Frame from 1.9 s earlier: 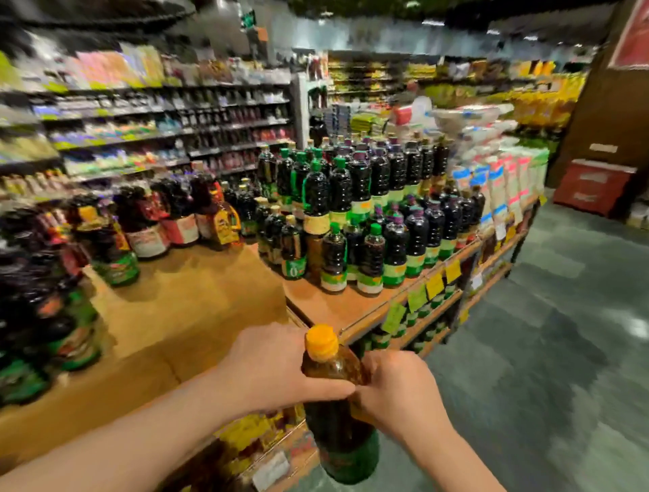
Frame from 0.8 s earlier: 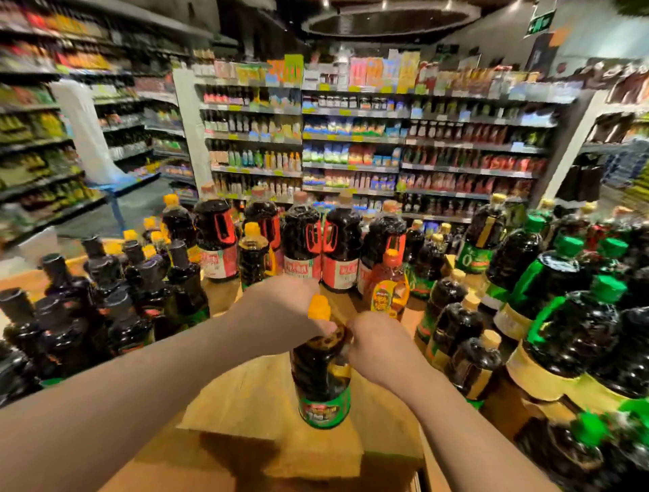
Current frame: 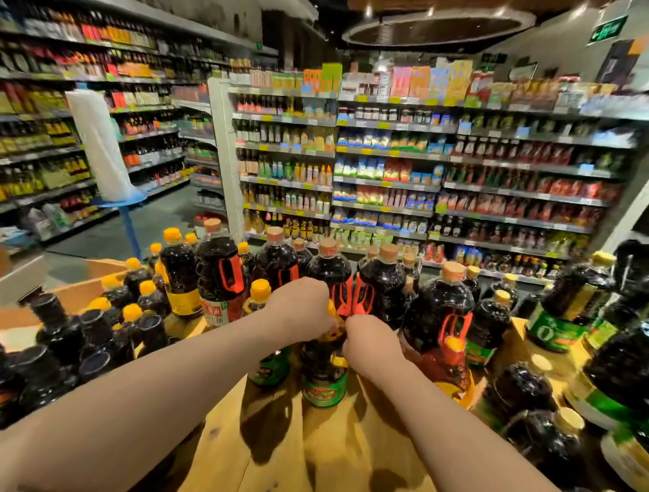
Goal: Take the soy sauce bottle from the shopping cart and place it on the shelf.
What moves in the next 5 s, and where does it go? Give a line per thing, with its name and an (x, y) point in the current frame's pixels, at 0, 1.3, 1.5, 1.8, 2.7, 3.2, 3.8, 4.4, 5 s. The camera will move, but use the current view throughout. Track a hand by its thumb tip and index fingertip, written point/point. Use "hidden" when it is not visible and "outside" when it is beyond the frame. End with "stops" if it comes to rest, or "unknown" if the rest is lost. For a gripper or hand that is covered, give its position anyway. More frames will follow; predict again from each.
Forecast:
left hand: (332, 314)/(314, 309) outside/(406, 482) outside unknown
right hand: (355, 338)/(356, 342) outside outside unknown

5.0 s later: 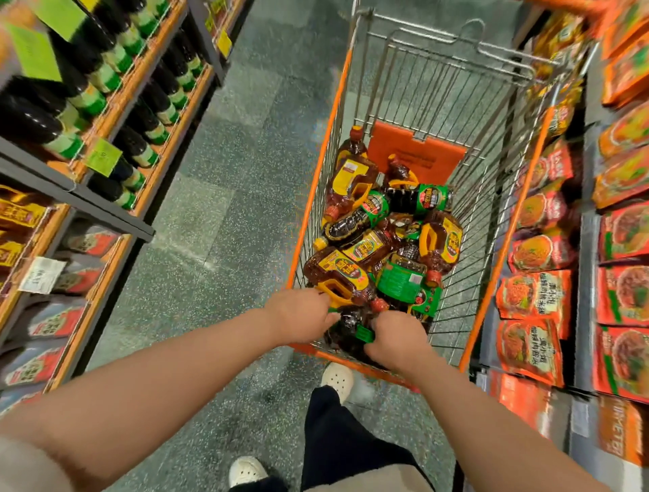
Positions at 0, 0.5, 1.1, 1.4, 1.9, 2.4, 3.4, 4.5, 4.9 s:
green-capped soy sauce bottle: (352, 333) (136, 317) outside outside outside outside outside hidden hidden
left hand: (337, 312)/(321, 301) (233, 250)/(219, 194) outside outside outside outside outside outside outside
right hand: (368, 343)/(378, 339) (276, 261)/(304, 267) outside outside outside outside outside outside outside

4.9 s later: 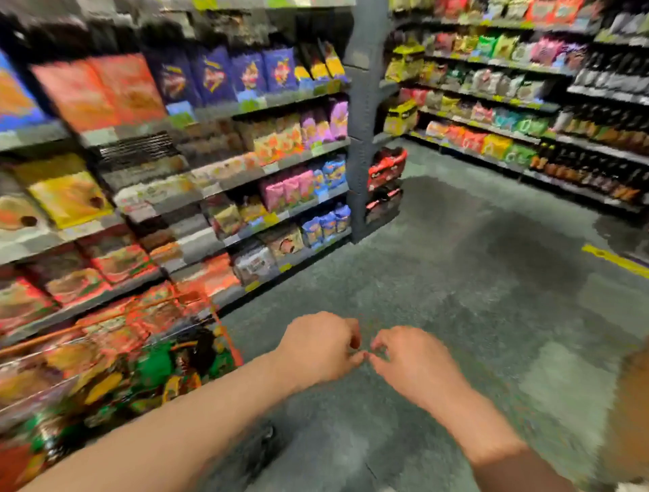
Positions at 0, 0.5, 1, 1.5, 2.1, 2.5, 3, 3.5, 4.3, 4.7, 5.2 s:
amber cooking wine jug with yellow label: hidden hidden (189, 392) (189, 392) (174, 388) (186, 316) (437, 386) hidden hidden hidden hidden
left hand: (363, 348)/(350, 335) (196, 351)/(186, 356) (146, 356)/(136, 363) (167, 360)/(161, 363) (154, 345)/(137, 357) (184, 270)/(166, 265) (518, 378)/(481, 334) unknown
right hand: (361, 344)/(360, 334) (204, 347)/(205, 345) (170, 347)/(182, 347) (189, 376)/(201, 374) (162, 370)/(175, 360) (184, 303)/(209, 301) (484, 432)/(502, 452) unknown

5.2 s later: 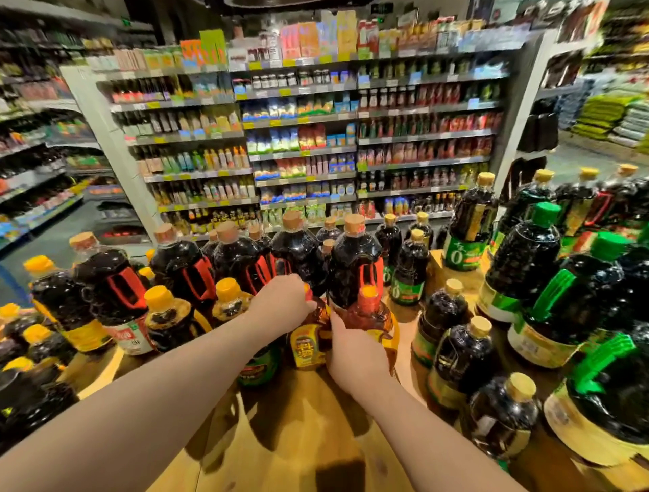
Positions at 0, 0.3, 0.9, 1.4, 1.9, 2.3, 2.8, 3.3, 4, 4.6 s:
left hand: (317, 297)/(296, 289) (317, 302)/(297, 299) (317, 319)/(295, 286) outside unknown
right hand: (341, 346)/(335, 298) (338, 351)/(338, 309) (318, 399)/(320, 386) outside unknown

